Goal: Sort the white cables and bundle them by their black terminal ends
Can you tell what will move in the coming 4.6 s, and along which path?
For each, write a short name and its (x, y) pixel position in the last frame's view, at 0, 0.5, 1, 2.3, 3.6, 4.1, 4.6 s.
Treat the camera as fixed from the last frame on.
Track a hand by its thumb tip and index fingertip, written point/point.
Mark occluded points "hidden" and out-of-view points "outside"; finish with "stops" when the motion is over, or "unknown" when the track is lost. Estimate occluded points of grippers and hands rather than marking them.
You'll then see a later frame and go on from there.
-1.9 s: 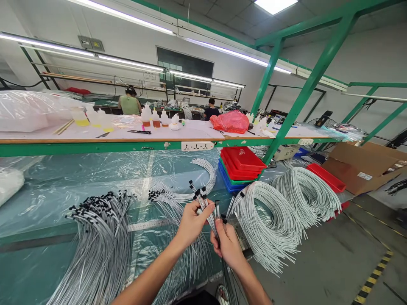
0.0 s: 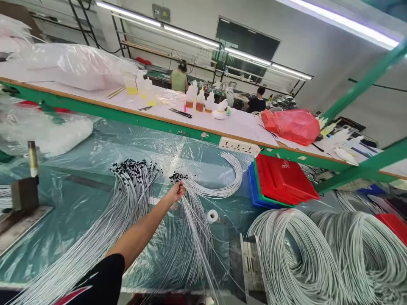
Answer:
bunch of white cables with black ends: (187, 204) (191, 196) (193, 206) hidden hidden hidden hidden
few white cables with black ends: hidden hidden (297, 266) (243, 275) (252, 271) (231, 236) (226, 237)
left hand: (183, 176)/(186, 178) (188, 171)/(187, 172) (200, 187)/(198, 192) (250, 233)/(239, 242) (262, 260)/(244, 268) (239, 208)/(234, 220) (239, 202)/(238, 214)

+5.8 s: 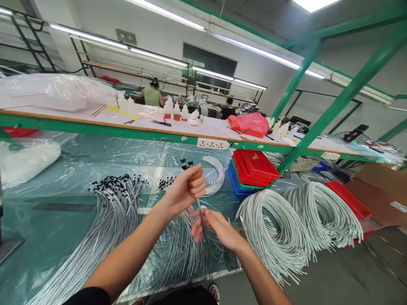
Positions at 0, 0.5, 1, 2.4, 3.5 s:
few white cables with black ends: (198, 202) (187, 193) hidden hidden hidden
left hand: (202, 167)/(190, 182) (156, 237)/(164, 236) (120, 269)/(131, 269) (127, 207)/(123, 212) (148, 242)/(153, 248)
right hand: (207, 207)/(192, 219) (189, 193)/(190, 203) unknown

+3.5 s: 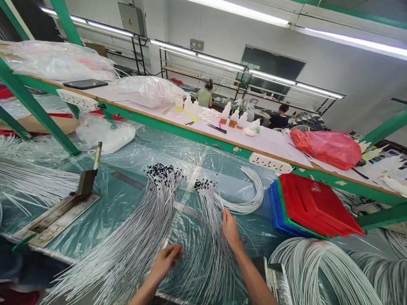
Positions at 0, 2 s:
left hand: (182, 243)/(183, 247) (171, 275)/(169, 284)
right hand: (224, 210)/(220, 214) (226, 214)/(228, 213)

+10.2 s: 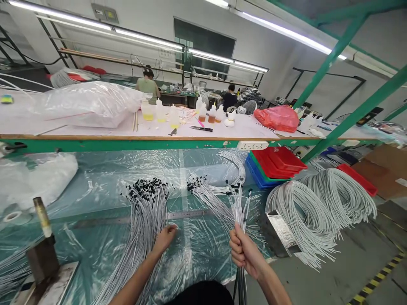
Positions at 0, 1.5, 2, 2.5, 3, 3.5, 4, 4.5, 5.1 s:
thick bunch of white cables with black ends: (240, 229) (239, 239) (239, 241) (239, 242) stops
right hand: (236, 222)/(238, 242) (236, 248)/(227, 264) (235, 254)/(224, 271) (235, 252)/(225, 269) (235, 252)/(225, 267) (233, 254)/(221, 268) (232, 257)/(219, 272) (232, 256)/(220, 271) (235, 256)/(221, 271)

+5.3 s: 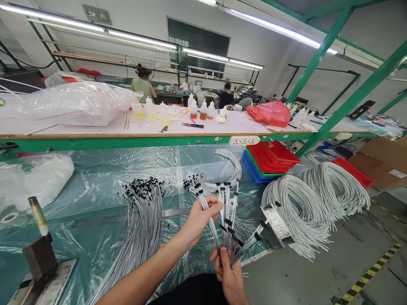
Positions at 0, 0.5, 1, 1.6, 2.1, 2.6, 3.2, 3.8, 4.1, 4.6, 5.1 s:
left hand: (225, 205)/(219, 209) (222, 202)/(215, 208) (224, 203)/(215, 207) (226, 202)/(221, 204) (222, 200)/(216, 204) (224, 201)/(220, 199) (224, 205)/(219, 206) (224, 204)/(220, 207) (226, 205)/(220, 209) (223, 205)/(218, 208) (220, 203)/(216, 207)

